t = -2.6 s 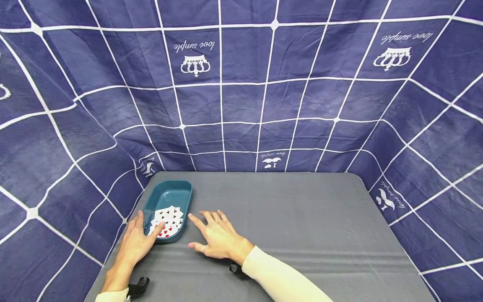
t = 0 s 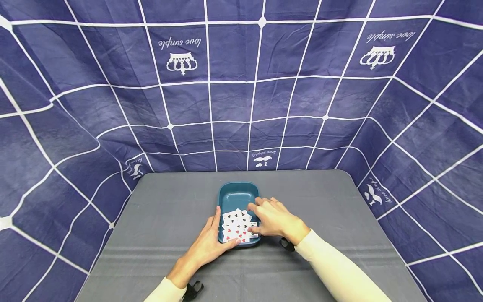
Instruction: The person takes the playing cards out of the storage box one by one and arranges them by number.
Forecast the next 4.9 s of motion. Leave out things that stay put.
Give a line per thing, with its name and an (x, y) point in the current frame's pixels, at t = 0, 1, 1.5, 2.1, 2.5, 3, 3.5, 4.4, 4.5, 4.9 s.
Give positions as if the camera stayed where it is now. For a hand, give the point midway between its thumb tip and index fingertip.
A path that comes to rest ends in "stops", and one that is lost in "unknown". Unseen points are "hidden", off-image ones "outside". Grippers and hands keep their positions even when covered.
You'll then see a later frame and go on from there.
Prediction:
red hearts playing card: (235, 232) (230, 226) (232, 213) (232, 216) (231, 216) (231, 217) (231, 210) (273, 199) (275, 202) (276, 209)
right hand: (245, 224) (228, 226) (226, 214) (230, 220) (227, 222) (226, 223) (226, 214) (268, 203) (270, 205) (272, 212)

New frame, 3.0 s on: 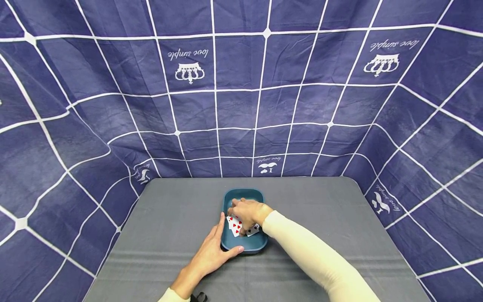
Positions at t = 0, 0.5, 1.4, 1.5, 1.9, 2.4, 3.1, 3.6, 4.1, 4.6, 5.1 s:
red hearts playing card: (235, 223) (235, 216) (278, 206) (280, 209) (282, 216) (281, 218) stops
right hand: (231, 229) (231, 220) (273, 209) (275, 212) (277, 219) (275, 221) (276, 221) (272, 210) (249, 205) (231, 216) (230, 223)

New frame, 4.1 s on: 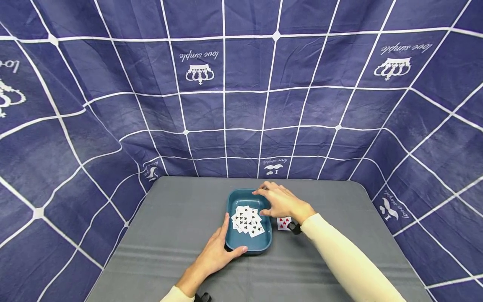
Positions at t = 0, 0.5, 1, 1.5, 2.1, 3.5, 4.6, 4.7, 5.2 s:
black clubs playing card: (242, 222) (242, 222) (241, 221) (241, 221) (241, 222) (251, 208) (276, 222) (278, 224) (289, 242)
right hand: (254, 206) (235, 215) (234, 223) (237, 229) (237, 228) (244, 213) (270, 228) (273, 230) (283, 247)

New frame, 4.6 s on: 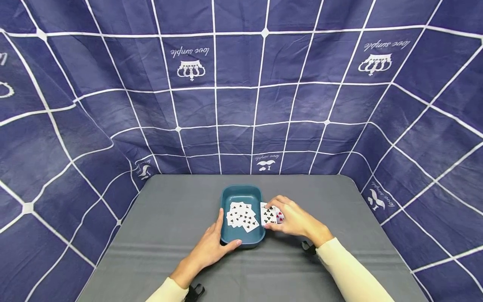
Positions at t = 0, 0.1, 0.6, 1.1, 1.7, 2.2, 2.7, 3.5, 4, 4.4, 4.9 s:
black clubs playing card: (269, 214) (270, 216) (282, 233) (282, 242) stops
right hand: (263, 220) (266, 222) (276, 239) (276, 249) (276, 250) (275, 245) (268, 229) (244, 222) (239, 225) stops

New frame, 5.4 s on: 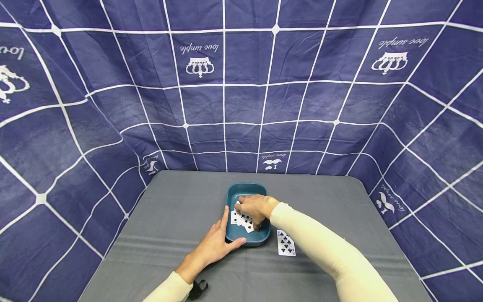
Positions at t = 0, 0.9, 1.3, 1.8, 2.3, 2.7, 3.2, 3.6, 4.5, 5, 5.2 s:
black spades playing card: (248, 220) (249, 212) (252, 209) (258, 210) (273, 214) (286, 222) (303, 230) (310, 239) (311, 244) stops
right hand: (245, 226) (242, 216) (244, 214) (254, 218) (270, 223) (284, 228) (300, 239) (307, 248) (309, 252) (307, 250) (304, 247)

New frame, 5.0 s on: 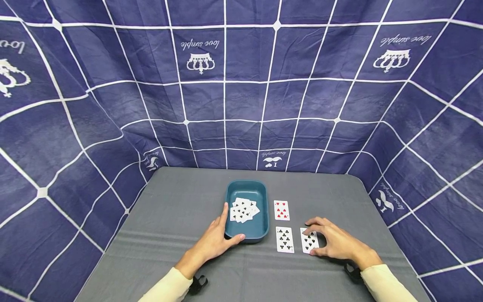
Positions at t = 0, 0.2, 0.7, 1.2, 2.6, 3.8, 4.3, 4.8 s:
right hand: (305, 247) (303, 244) (292, 232) (268, 217) (234, 213) (235, 216) (232, 213) (237, 208)

